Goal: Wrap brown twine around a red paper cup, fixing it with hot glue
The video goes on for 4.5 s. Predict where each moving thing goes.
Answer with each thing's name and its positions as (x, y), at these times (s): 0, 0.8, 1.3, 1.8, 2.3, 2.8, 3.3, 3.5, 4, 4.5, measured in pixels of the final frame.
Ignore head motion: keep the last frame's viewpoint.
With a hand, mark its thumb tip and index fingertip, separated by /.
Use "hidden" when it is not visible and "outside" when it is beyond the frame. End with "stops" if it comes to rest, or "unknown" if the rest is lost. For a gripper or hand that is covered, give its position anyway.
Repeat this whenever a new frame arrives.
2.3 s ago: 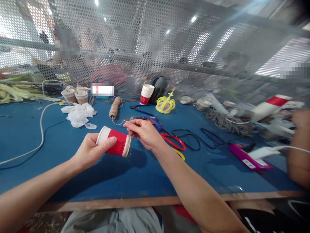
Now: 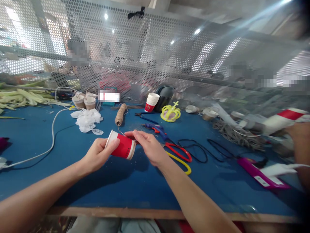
red and white paper cup: (121, 145) (123, 153) (126, 161) (126, 162) (124, 162) (120, 147) (118, 144) (118, 144) (117, 136) (117, 135)
blue hot glue gun: (157, 129) (157, 129) (157, 129) (157, 129) (157, 129) (156, 129) (166, 118) (157, 127) (160, 140) (159, 144)
brown twine strand: (127, 135) (129, 139) (120, 144) (123, 145) (125, 142) (121, 138) (118, 135) (119, 135) (117, 132) (117, 132)
left hand: (119, 141)/(119, 155) (123, 144)/(123, 153) (127, 148)/(122, 164) (132, 149)/(125, 159) (131, 144)/(126, 155) (119, 133)/(120, 143) (116, 129)/(117, 135) (116, 129)/(116, 135) (111, 127)/(111, 135) (111, 128)/(111, 134)
right hand: (133, 130)/(125, 135) (140, 124)/(129, 129) (124, 135)/(114, 134) (125, 136)/(116, 140) (126, 126)/(122, 131) (157, 129)/(158, 128) (157, 124)/(158, 129) (151, 134)/(149, 138) (150, 147)/(155, 155) (149, 150)/(158, 160)

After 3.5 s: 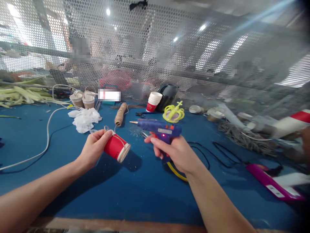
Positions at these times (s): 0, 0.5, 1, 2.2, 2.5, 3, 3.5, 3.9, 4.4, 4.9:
red and white paper cup: (116, 147) (115, 139) (115, 138) (117, 140) stops
blue hot glue gun: (160, 130) (162, 144) (161, 149) (164, 148) (164, 147) (165, 148) (166, 150) (166, 149) (166, 153) (166, 149)
left hand: (113, 131)/(114, 137) (108, 129)/(108, 137) (108, 130)/(108, 137) (108, 135)/(109, 141) (108, 136)/(109, 141) (107, 139)/(107, 144) stops
right hand: (152, 138)/(150, 142) (152, 153)/(157, 161) (150, 156)/(160, 168) (153, 156)/(153, 154) (153, 157)/(156, 159) (155, 158)/(158, 160) (155, 158)/(154, 158) (155, 159)/(155, 158) (155, 161)/(153, 155) (156, 160)/(154, 158)

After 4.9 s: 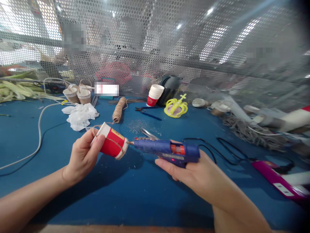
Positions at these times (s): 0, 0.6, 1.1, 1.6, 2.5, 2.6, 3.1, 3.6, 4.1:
red and white paper cup: (112, 142) (112, 141) (112, 142) (113, 143) (113, 143) (113, 142) (114, 144) (114, 146) (116, 149)
blue hot glue gun: (169, 150) (168, 155) (169, 152) (167, 147) (167, 147) (165, 145) (161, 116) (159, 129) (159, 129)
brown twine strand: (112, 140) (112, 139) (112, 140) (113, 143) (113, 142) (113, 142) (115, 141) (116, 140) (132, 135)
left hand: (102, 137)/(101, 144) (102, 136)/(102, 143) (102, 137)/(102, 143) (102, 139)/(102, 144) (102, 138)/(103, 144) (102, 139)/(103, 144) (106, 136)/(105, 144) (109, 137)/(109, 144) (109, 138)/(111, 144)
right hand: (156, 162)/(155, 159) (156, 163)/(155, 159) (156, 163)/(160, 164) (155, 158)/(165, 167) (156, 158)/(169, 171) (155, 155)/(164, 165) (160, 120)/(163, 127) (130, 134)/(133, 133) (130, 137)/(133, 138)

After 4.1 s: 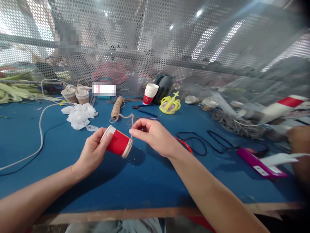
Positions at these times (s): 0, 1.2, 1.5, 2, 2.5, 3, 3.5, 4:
red and white paper cup: (118, 142) (119, 144) (119, 144) (118, 144) (115, 136) (117, 136) (114, 139) (115, 140)
brown twine strand: (132, 129) (135, 136) (133, 134) (132, 135) (128, 133) (130, 133) (126, 133) (127, 135)
left hand: (111, 133)/(112, 139) (109, 139)/(110, 143) (109, 139)/(111, 143) (107, 138)/(109, 143) (108, 131)/(109, 135) (111, 136)/(111, 139) (115, 131)/(120, 135) (119, 138)/(122, 139)
right hand: (130, 131)/(133, 132) (135, 131)/(138, 135) (133, 133)/(136, 137) (131, 135)/(135, 139) (129, 140)/(131, 141) (130, 141)/(132, 143) (129, 149)/(132, 150) (130, 144)/(133, 143)

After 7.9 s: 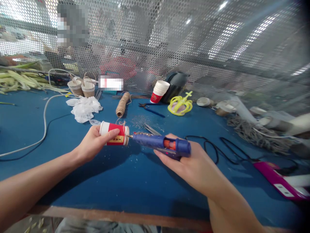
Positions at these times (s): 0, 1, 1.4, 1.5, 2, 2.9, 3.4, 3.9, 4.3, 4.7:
left hand: (120, 130)/(120, 133) (121, 133)/(121, 136) (122, 135)/(123, 136) (122, 135)/(123, 136) (122, 136)/(123, 137) (121, 131)/(121, 136) (121, 136)/(122, 137) (122, 140)/(121, 144) (121, 139)/(121, 142) (121, 141)/(122, 142)
right hand: (156, 151)/(161, 154) (159, 150)/(163, 153) (160, 149)/(165, 154) (160, 150)/(165, 154) (160, 149)/(165, 154) (160, 154)/(163, 158) (162, 152)/(168, 157) (160, 149)/(165, 153) stops

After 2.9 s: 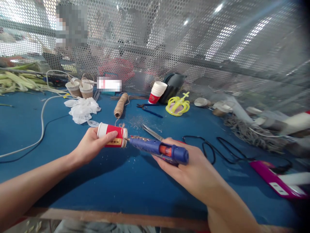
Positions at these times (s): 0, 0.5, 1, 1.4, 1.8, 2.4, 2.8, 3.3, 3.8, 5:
red and white paper cup: (112, 135) (113, 135) (114, 136) (114, 136) (115, 137) (113, 135) (112, 133) (113, 135) (115, 140) (121, 152)
blue hot glue gun: (159, 149) (164, 145) (162, 142) (163, 144) (163, 142) (162, 149) (163, 146) (160, 116) hidden (156, 122)
brown twine strand: (123, 128) (124, 128) (125, 130) (124, 129) (126, 130) (123, 128) (123, 127) (122, 127) (123, 129) (138, 140)
left hand: (118, 132)/(119, 136) (119, 137)/(120, 137) (119, 141)/(119, 145) (118, 140)/(118, 143) (119, 142)/(120, 143) (118, 134)/(119, 137) (118, 133)/(118, 136) (118, 136)/(118, 138) (120, 145)/(122, 148) (125, 155)/(123, 162)
right hand: (157, 155)/(159, 158) (159, 152)/(164, 157) (157, 149)/(162, 153) (158, 150)/(162, 154) (157, 149)/(161, 152) (157, 155)/(162, 159) (156, 154)/(162, 158) (158, 117)/(162, 125) (142, 119)/(140, 130) (138, 130)/(139, 131)

